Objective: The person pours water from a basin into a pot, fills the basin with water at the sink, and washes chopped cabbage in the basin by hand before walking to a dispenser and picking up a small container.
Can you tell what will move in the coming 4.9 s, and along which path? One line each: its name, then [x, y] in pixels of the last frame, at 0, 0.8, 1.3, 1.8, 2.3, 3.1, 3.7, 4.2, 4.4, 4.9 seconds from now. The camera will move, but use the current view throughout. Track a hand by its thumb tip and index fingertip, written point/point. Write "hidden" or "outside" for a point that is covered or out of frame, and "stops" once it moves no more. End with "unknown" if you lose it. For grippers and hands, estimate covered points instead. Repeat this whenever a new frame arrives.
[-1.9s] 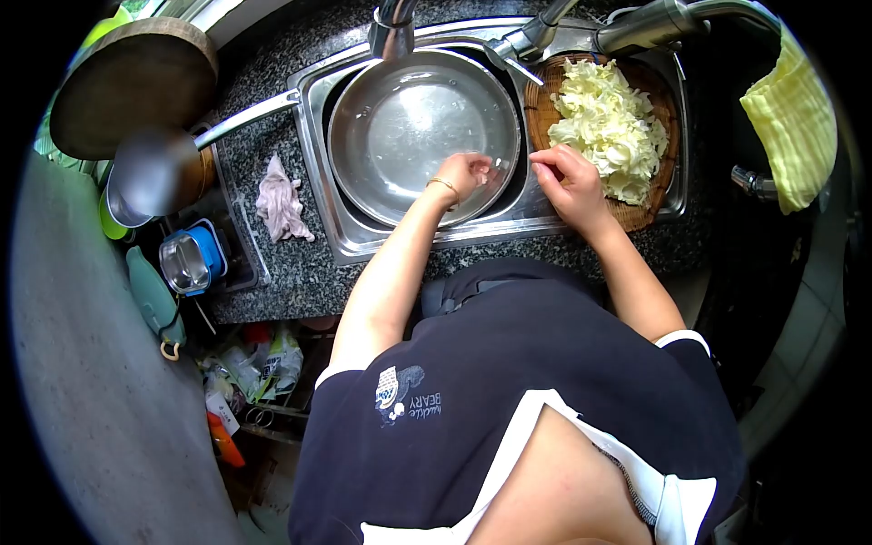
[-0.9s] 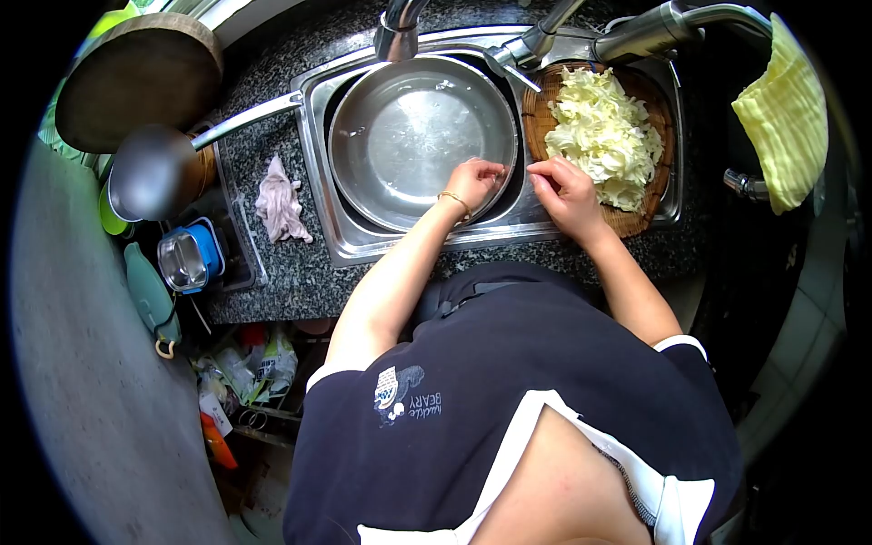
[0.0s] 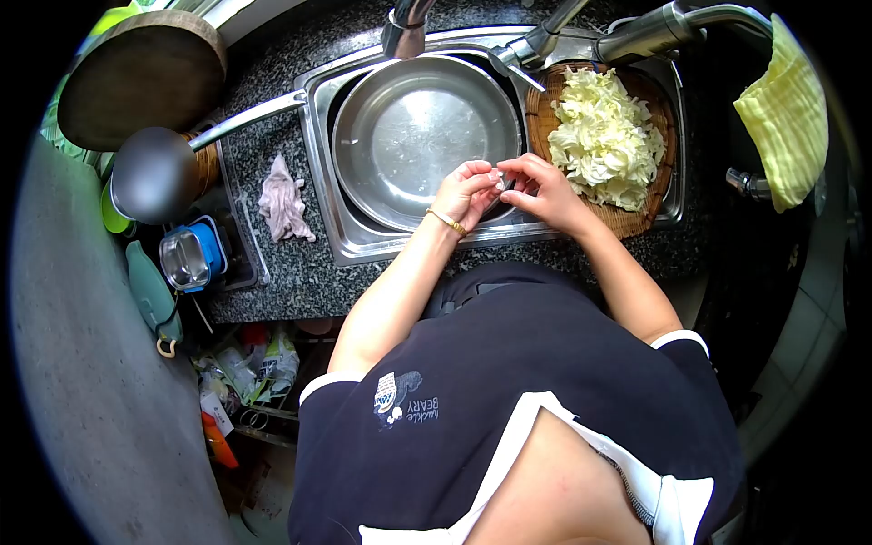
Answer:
left hand: [490, 175]/[486, 165] [415, 151]/[461, 146] [432, 169]/[467, 156] [430, 168]/[466, 165] [365, 165]/[366, 161] [484, 187]/[476, 146] [515, 252]/[521, 183] [524, 216]/[523, 183] [482, 206]/[481, 187] [452, 207]/[450, 191]
right hand: [506, 194]/[503, 172] [493, 174]/[493, 167] [500, 174]/[499, 170] [496, 186]/[497, 175] [641, 137]/[641, 129] [508, 196]/[502, 180] [516, 245]/[508, 238] [587, 220]/[586, 216] [626, 186]/[628, 184] [571, 106]/[587, 82]

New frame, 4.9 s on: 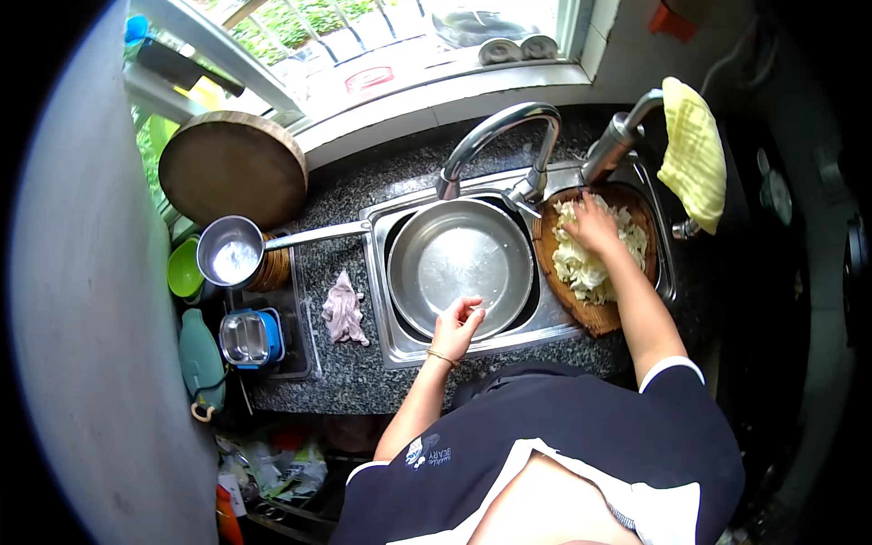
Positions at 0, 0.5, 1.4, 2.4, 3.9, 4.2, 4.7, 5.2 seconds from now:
left hand: [482, 312]/[480, 302] [449, 291]/[445, 284] [348, 300]/[341, 303] [356, 296]/[343, 290] [671, 425]/[682, 413] [669, 456]/[677, 453] [670, 529]/[670, 530] outside
right hand: [565, 226]/[576, 204] [552, 241]/[561, 240] [515, 310]/[508, 301] [530, 335]/[529, 328] [613, 515]/[617, 512] outside outside outside

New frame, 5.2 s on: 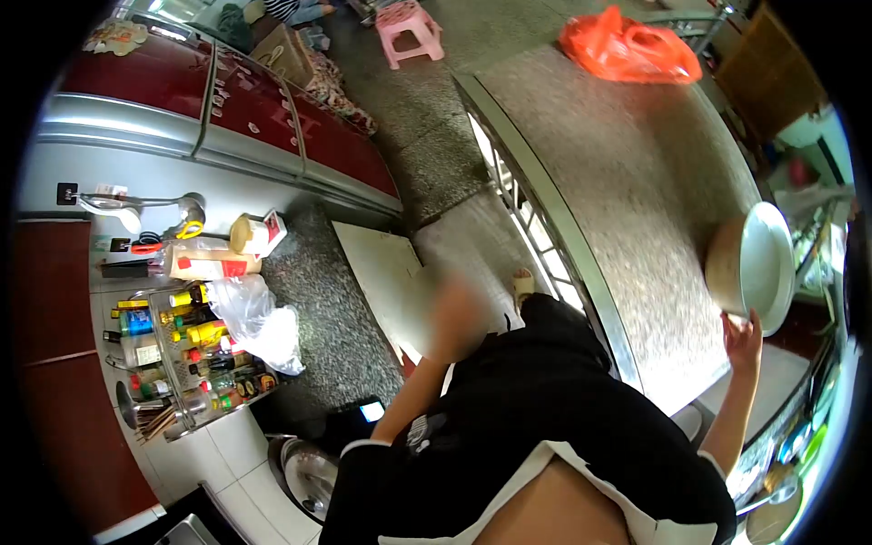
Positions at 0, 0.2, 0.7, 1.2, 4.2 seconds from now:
white metal pot: [751, 268] [748, 270] [720, 245] [643, 177] hidden
left hand: [474, 301]/[472, 292] [466, 233]/[463, 225] [393, 113]/[393, 111] [385, 23]/[385, 20] unknown
right hand: [752, 308]/[744, 318] [742, 307]/[725, 304] [713, 269]/[712, 256] [638, 214]/[629, 214] unknown

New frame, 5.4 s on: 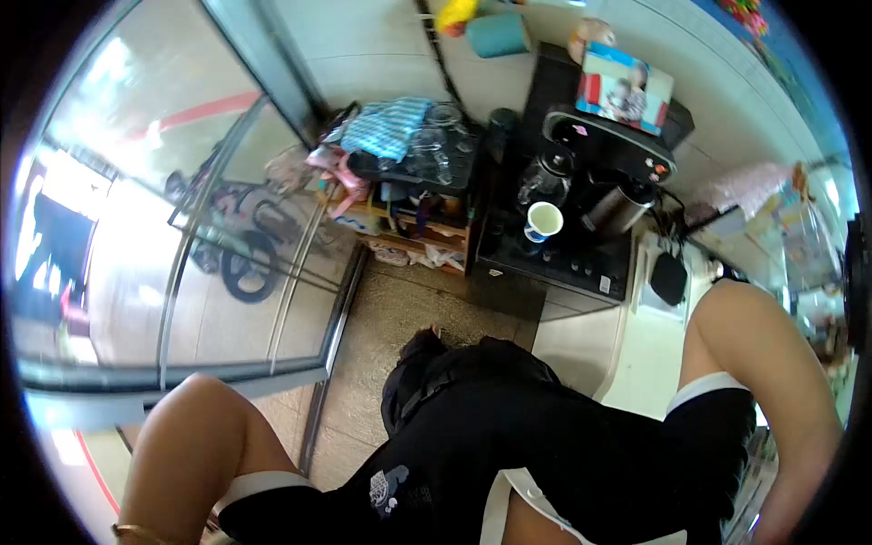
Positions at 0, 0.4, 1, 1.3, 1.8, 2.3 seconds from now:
small dark green translucent container: [501, 131] [501, 131] [500, 133] [527, 198] [575, 371] outside

